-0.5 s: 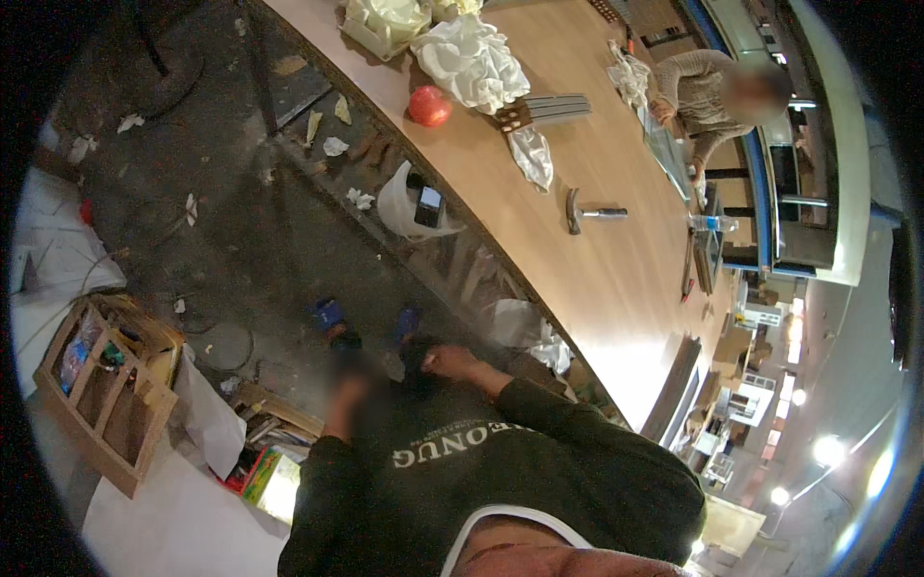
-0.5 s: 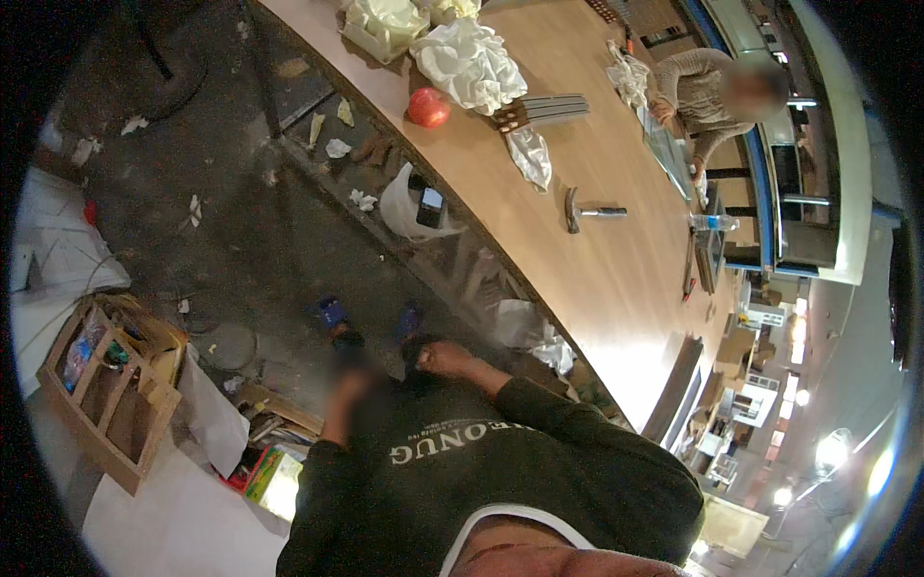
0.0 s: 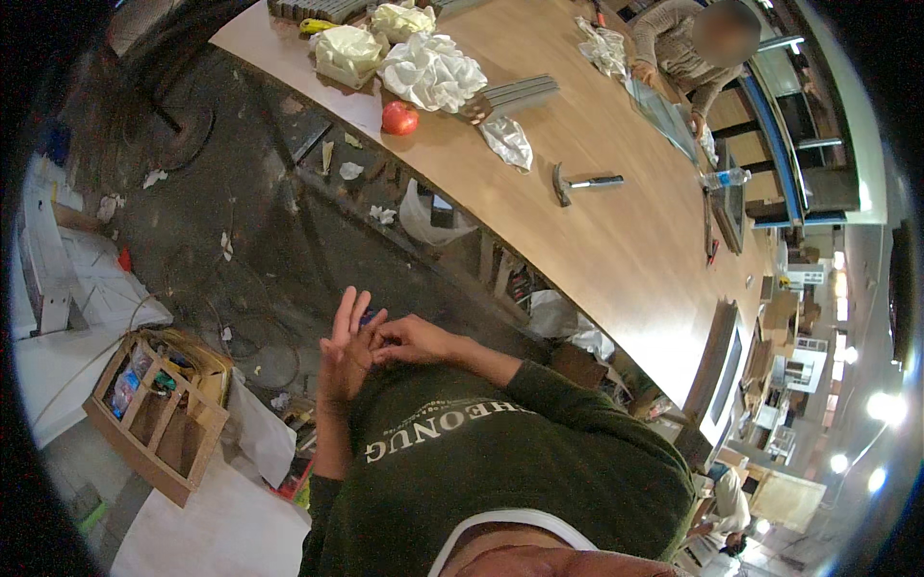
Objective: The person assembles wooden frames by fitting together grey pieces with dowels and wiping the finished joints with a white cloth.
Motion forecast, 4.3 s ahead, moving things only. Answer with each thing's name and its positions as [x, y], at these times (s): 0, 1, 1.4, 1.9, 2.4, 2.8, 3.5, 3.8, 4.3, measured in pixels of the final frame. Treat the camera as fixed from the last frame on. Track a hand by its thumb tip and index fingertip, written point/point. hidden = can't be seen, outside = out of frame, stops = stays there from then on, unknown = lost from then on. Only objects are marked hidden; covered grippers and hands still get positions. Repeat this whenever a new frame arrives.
left hand: [321, 341]/[353, 290] [297, 355]/[340, 298] [363, 349]/[376, 297] [349, 350]/[373, 291] [298, 367]/[343, 296] [344, 314]/[360, 259] [574, 296]/[589, 274] [610, 304]/[614, 287] [590, 308]/[586, 313]
right hand: [380, 356]/[377, 349] [372, 357]/[360, 353] [383, 350]/[374, 347] [386, 350]/[375, 344] [360, 361]/[353, 351] [366, 320]/[355, 309] [531, 294]/[521, 293] [574, 304]/[560, 295] [577, 311]/[573, 301]

